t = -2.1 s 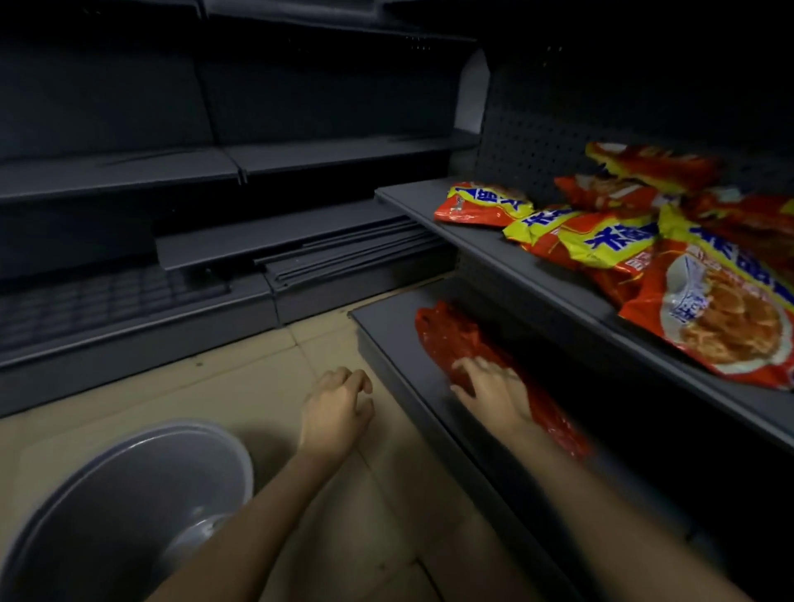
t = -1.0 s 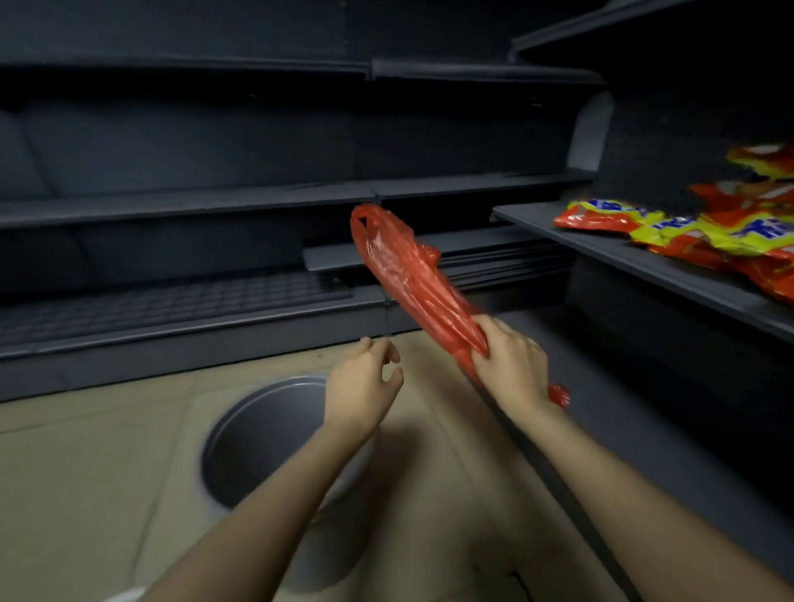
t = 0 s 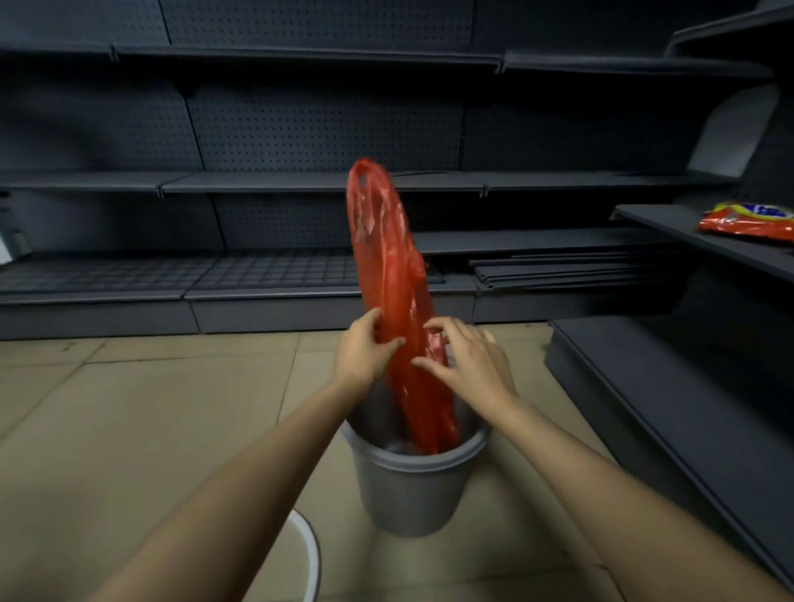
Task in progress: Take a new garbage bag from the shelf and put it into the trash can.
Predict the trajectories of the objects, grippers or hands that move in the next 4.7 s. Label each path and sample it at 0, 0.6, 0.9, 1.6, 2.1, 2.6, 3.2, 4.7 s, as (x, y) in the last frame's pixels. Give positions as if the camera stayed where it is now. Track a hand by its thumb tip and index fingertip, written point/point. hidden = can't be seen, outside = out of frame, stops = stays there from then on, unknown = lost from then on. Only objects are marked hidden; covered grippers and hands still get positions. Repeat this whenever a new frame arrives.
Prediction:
red plastic garbage bag: (399, 310) (414, 371) (425, 367) (409, 387) (429, 391) (424, 393) (420, 399) (416, 409)
left hand: (404, 343)/(395, 323) (408, 339)/(392, 331) (425, 332)/(417, 316) (425, 352)/(408, 364) (459, 402)/(446, 418) (352, 403)/(366, 394) (371, 389)/(378, 371) (396, 376)/(401, 367)
right hand: (411, 359)/(428, 328) (420, 324)/(430, 288) (446, 330)/(478, 296) (449, 329)/(432, 309) (443, 322)/(435, 306) (545, 358)/(541, 355) (494, 383)/(470, 358) (452, 389)/(447, 381)

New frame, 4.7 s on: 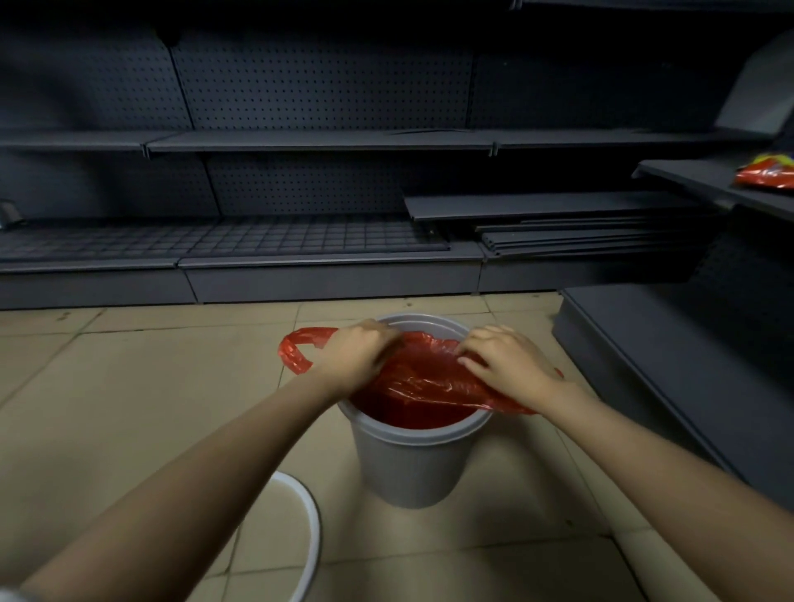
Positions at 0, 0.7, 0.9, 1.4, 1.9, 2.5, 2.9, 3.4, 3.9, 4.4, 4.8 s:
red plastic garbage bag: (419, 379) (412, 360) (409, 361) (409, 372) (414, 379) (413, 384) (412, 378) (418, 389) (417, 398) stops
left hand: (398, 343)/(403, 334) (381, 357)/(372, 308) (376, 371)/(364, 308) (377, 383)/(351, 331) (399, 340)/(401, 316) (391, 364)/(380, 312) (395, 386)/(390, 373) (405, 449)/(396, 424) (382, 466)/(375, 465) (377, 444)/(365, 443) (331, 384)/(344, 350)
right hand: (458, 357)/(453, 349) (443, 337)/(442, 307) (438, 348)/(437, 302) (442, 373)/(444, 315) (421, 353)/(422, 309) (422, 363)/(433, 307) (445, 373)/(438, 364) (468, 448)/(457, 420) (476, 463)/(483, 458) (486, 435)/(483, 436) (516, 398)/(503, 374)

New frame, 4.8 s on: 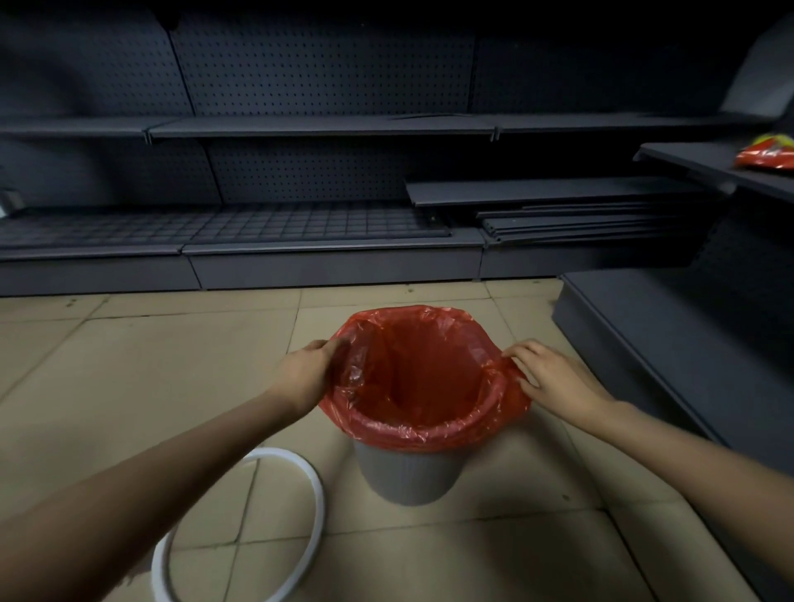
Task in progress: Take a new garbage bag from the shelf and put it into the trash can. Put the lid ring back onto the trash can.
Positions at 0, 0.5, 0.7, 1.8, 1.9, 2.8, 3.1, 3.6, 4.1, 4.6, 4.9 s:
red plastic garbage bag: (419, 379) (418, 379) (418, 380) (423, 400) (423, 404) (418, 378) stops
white plastic lid ring: (239, 534) (239, 534) (239, 534) (239, 534) (239, 534) (239, 534) (239, 534) (239, 534) (239, 534) (239, 534) (257, 531)
left hand: (334, 362)/(347, 330) (324, 383)/(335, 346) (320, 387)/(332, 363) (340, 321)/(341, 329) (340, 332)/(340, 338) (345, 354)/(328, 363) (334, 348)/(322, 362) (302, 377)/(284, 374) (191, 426)/(177, 422) (157, 569)/(155, 538) (166, 585)/(164, 550)
right hand: (514, 375)/(501, 353) (514, 387)/(507, 385) (523, 390)/(517, 391) (453, 311)/(454, 311) (455, 312)/(453, 314) (473, 335)/(478, 326) (490, 345)/(484, 335) (452, 323)/(451, 310) (260, 367)/(259, 361) (250, 476)/(245, 466) (292, 482)/(284, 470)

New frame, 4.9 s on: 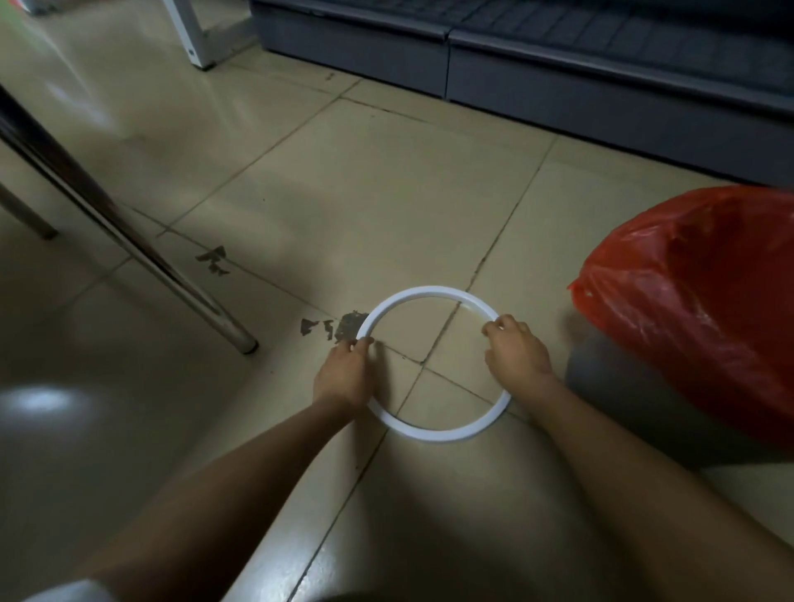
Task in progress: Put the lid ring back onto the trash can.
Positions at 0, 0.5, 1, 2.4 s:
white plastic lid ring: (434, 362) (423, 352) (402, 244) (742, 305)
left hand: (365, 363)/(368, 334) (368, 338)/(356, 318) (318, 201)/(314, 170) (681, 218)/(682, 203)
right hand: (494, 343)/(487, 326) (500, 334)/(486, 315) (518, 246)/(495, 211) outside

